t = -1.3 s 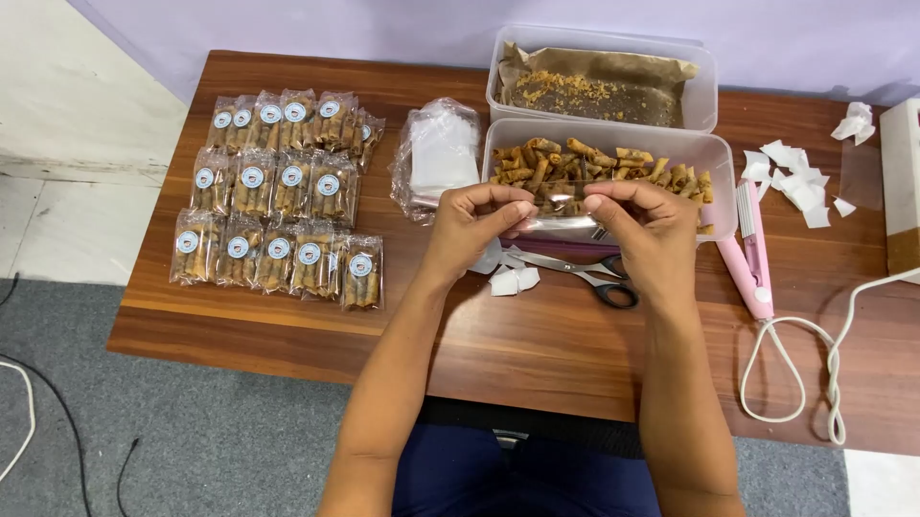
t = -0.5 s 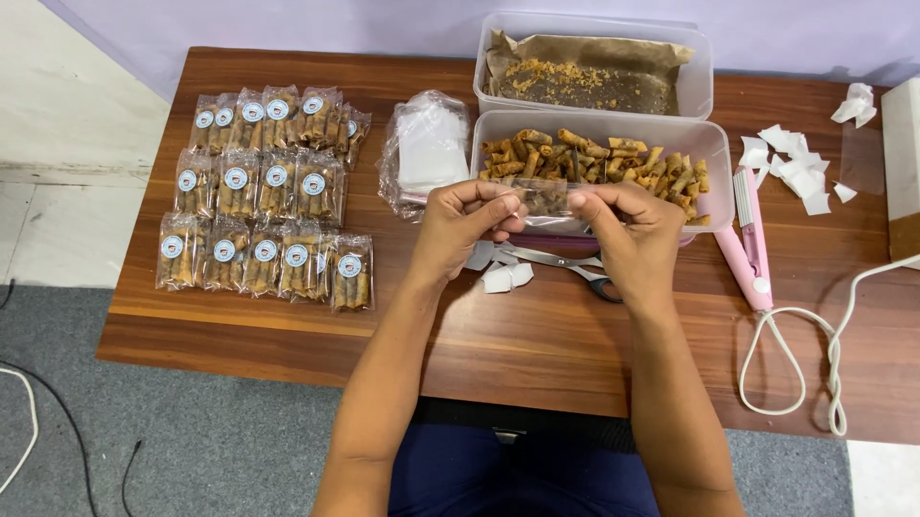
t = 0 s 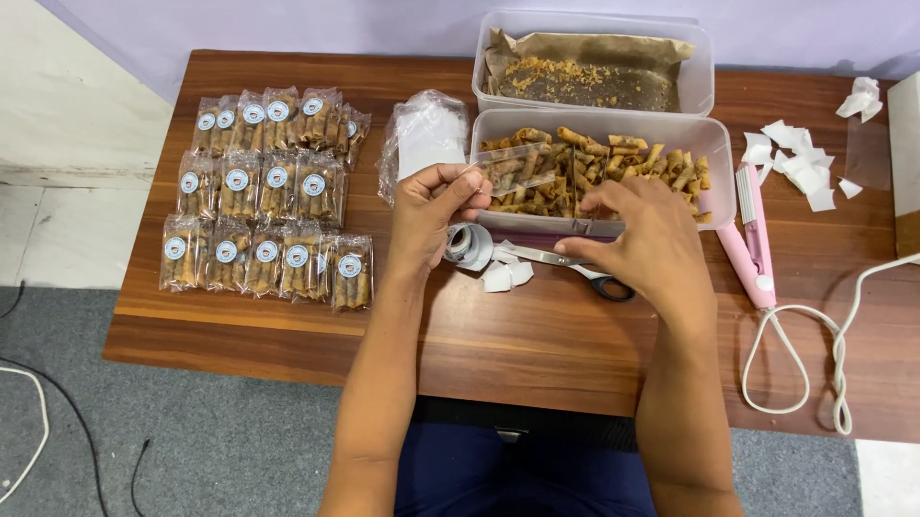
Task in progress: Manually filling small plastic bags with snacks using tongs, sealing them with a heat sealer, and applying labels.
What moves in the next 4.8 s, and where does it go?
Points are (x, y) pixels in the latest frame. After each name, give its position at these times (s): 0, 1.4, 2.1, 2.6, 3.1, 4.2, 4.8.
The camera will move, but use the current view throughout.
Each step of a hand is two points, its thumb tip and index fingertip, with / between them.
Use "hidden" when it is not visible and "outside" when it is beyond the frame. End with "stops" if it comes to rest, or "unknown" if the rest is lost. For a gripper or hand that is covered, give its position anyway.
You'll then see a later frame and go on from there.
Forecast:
metal tongs: (572, 190) (665, 168) (682, 151) (669, 163) (686, 159) (632, 159) (642, 158)
right hand: (567, 247)/(587, 212) (681, 169)/(703, 138) (692, 153)/(716, 128) (684, 161)/(699, 137) (715, 153)/(726, 142) (655, 157)/(673, 133) (660, 152)/(668, 138)

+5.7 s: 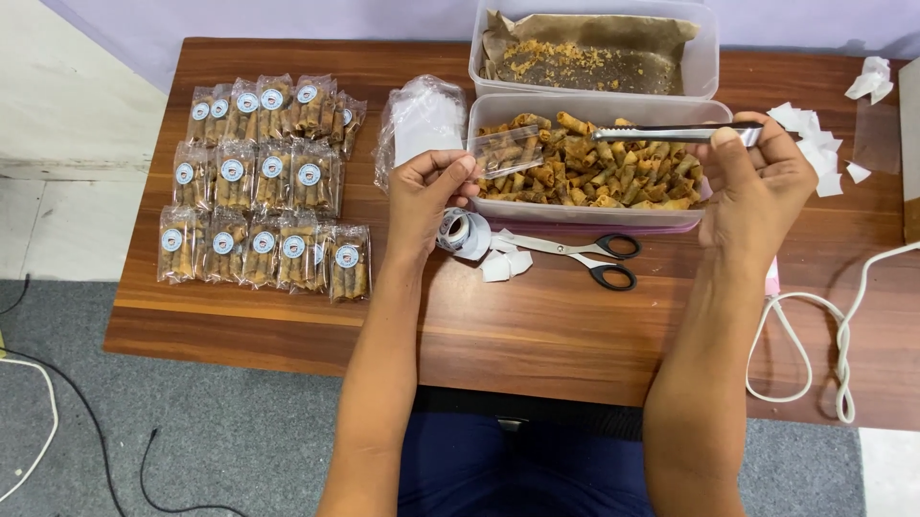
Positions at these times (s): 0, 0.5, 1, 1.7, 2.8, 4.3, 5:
metal tongs: (677, 134) (664, 124) (662, 122) (665, 122) (634, 130) (614, 136) (572, 150)
fried snack roll: (575, 125) (565, 124) (564, 124) (570, 120) (537, 139) (518, 148) (485, 166)
right hand: (718, 127)/(732, 122) (707, 124)/(717, 118) (705, 125)/(714, 119) (706, 125)/(716, 118) (682, 131)/(691, 120) (662, 135)/(666, 126) (618, 148)/(632, 131)

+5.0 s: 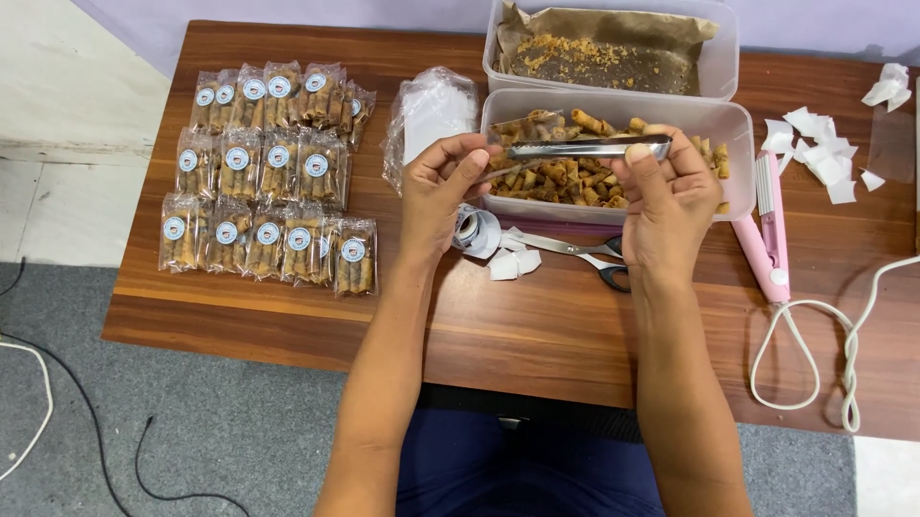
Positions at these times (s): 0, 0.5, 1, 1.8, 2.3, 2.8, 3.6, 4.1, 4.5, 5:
small clear plastic bag: (520, 145) (519, 150) (514, 147) (503, 136) stops
metal tongs: (589, 148) (597, 148) (590, 152) (635, 153) (671, 139) (647, 149) (598, 137) (646, 139) (626, 144) (669, 128)
fried snack roll: (499, 161) (500, 163) (492, 167) (482, 156) stops
left hand: (484, 152)/(481, 136) (486, 154)/(482, 140) (482, 155)/(479, 145) (466, 148)/(465, 136) stops
right hand: (638, 147)/(652, 130) (645, 145)/(663, 126) (634, 149)/(653, 128) (660, 145)/(670, 134) (718, 129)/(730, 117) (681, 143)/(694, 120) (629, 138)/(647, 111) (675, 138)/(693, 118) (657, 140)/(665, 123) (714, 122)/(727, 113)

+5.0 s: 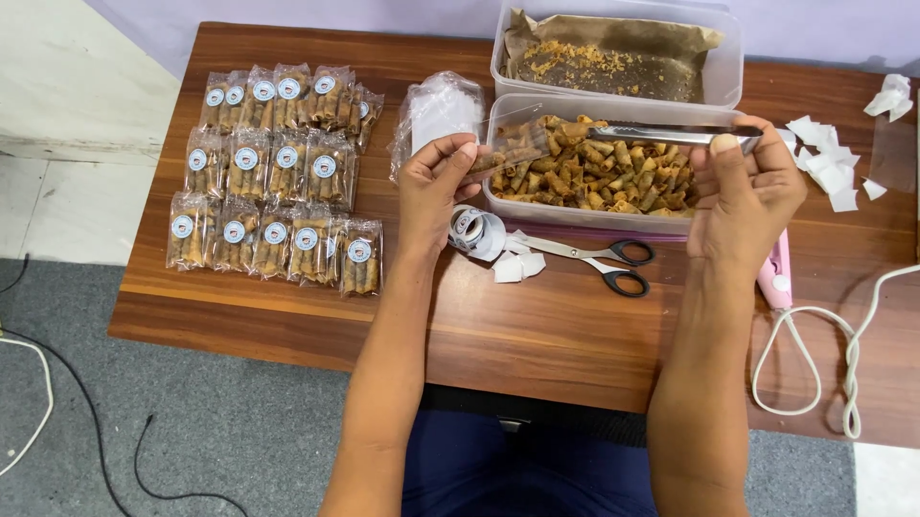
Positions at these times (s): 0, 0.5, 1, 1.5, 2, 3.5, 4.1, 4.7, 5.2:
small clear plastic bag: (510, 142) (516, 144) (523, 155) (530, 165) (529, 164) (504, 137) stops
metal tongs: (674, 135) (649, 139) (612, 145) (605, 149) (601, 153) (695, 138) (670, 130) (662, 127) (707, 131)
fried snack roll: (489, 161) (493, 163) (499, 171) (507, 176) (506, 175) (487, 155) stops
fried snack roll: (572, 131) (549, 140) (518, 151) (510, 159) (506, 161) (482, 143) stops
left hand: (473, 152)/(472, 140) (477, 152)/(477, 139) (487, 160)/(484, 141) (497, 165)/(494, 144) (495, 165)/(493, 146) (472, 150)/(468, 131) stops
right hand: (719, 129)/(732, 121) (692, 137)/(708, 127) (662, 144)/(675, 129) (653, 147)/(666, 130) (647, 149)/(659, 131) (730, 138)/(736, 133) (686, 134)/(693, 128) (680, 132)/(686, 129) (750, 136)/(763, 133)

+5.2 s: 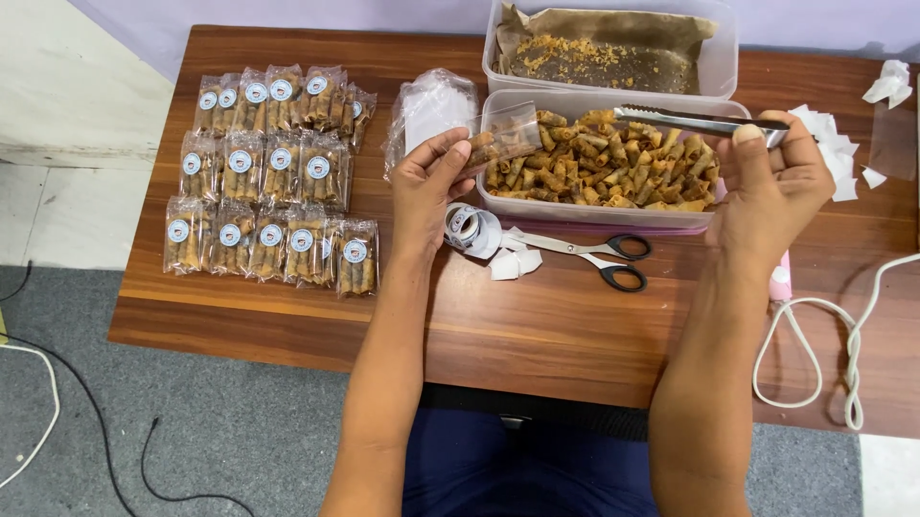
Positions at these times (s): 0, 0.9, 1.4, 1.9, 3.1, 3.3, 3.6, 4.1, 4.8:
small clear plastic bag: (500, 136) (512, 145) (507, 143) (507, 145) (503, 148) stops
metal tongs: (700, 124) (633, 130) (623, 134) (615, 140) (617, 141) (625, 144) (625, 144) (621, 138) (608, 147)
fried snack roll: (598, 116) (537, 126) (526, 139) (519, 149) (514, 152) (521, 155) (521, 153) (520, 137) (506, 144)
left hand: (467, 149)/(464, 131) (478, 157)/(477, 142) (473, 154)/(472, 139) (473, 156)/(474, 142) (467, 154)/(469, 146) (471, 158)/(473, 145) stops
right hand: (744, 127)/(756, 124) (674, 136)/(684, 126) (666, 136)/(675, 123) (661, 137)/(671, 124) (657, 142)/(673, 122) (662, 142)/(680, 118) (667, 140)/(682, 123) (665, 140)/(675, 128) (653, 144)/(661, 130)

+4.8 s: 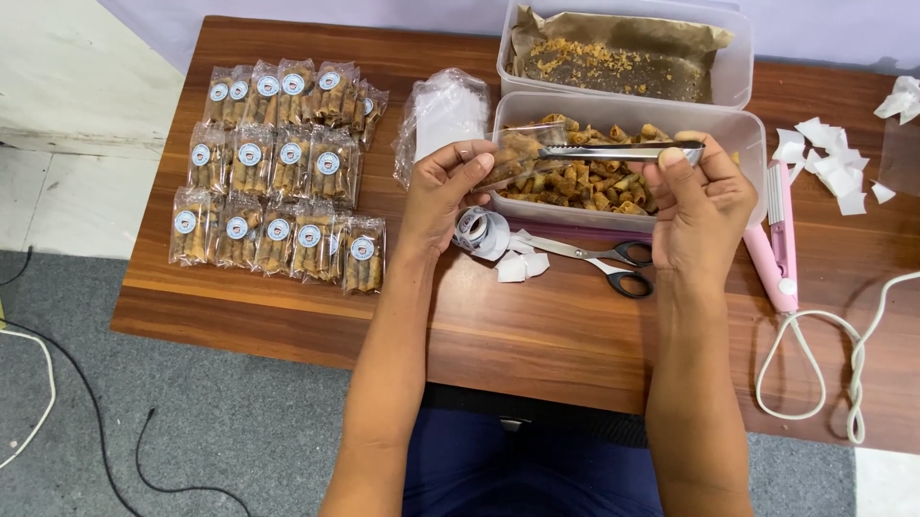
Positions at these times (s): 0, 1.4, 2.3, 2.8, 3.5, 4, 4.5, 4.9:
small clear plastic bag: (520, 154) (521, 165) (498, 139) (504, 139) (519, 145) (515, 144) (521, 152) (522, 154)
metal tongs: (622, 152) (605, 150) (660, 144) (637, 163) (661, 141) (654, 141) stops
fried snack roll: hidden hidden (488, 158) (492, 161) (504, 173) (502, 173) (507, 177) (507, 179)
fried snack roll: hidden hidden (484, 146) (489, 148) (500, 160) stops
fried snack roll: (520, 145) (494, 158) (468, 137) (474, 140) (489, 149) (487, 148) (492, 151) (493, 151)
left hand: (490, 162)/(492, 148) (506, 171)/(500, 140) (480, 153)/(471, 126) (486, 156)/(477, 127) (497, 163)/(495, 139) (497, 161)/(493, 136) (503, 167)/(498, 141) (501, 166)/(499, 141)
right hand: (669, 150)/(677, 136) (656, 154)/(673, 133) (695, 141)/(711, 129) (666, 153)/(673, 144) (710, 143)/(722, 135) (701, 142)/(709, 137) stops

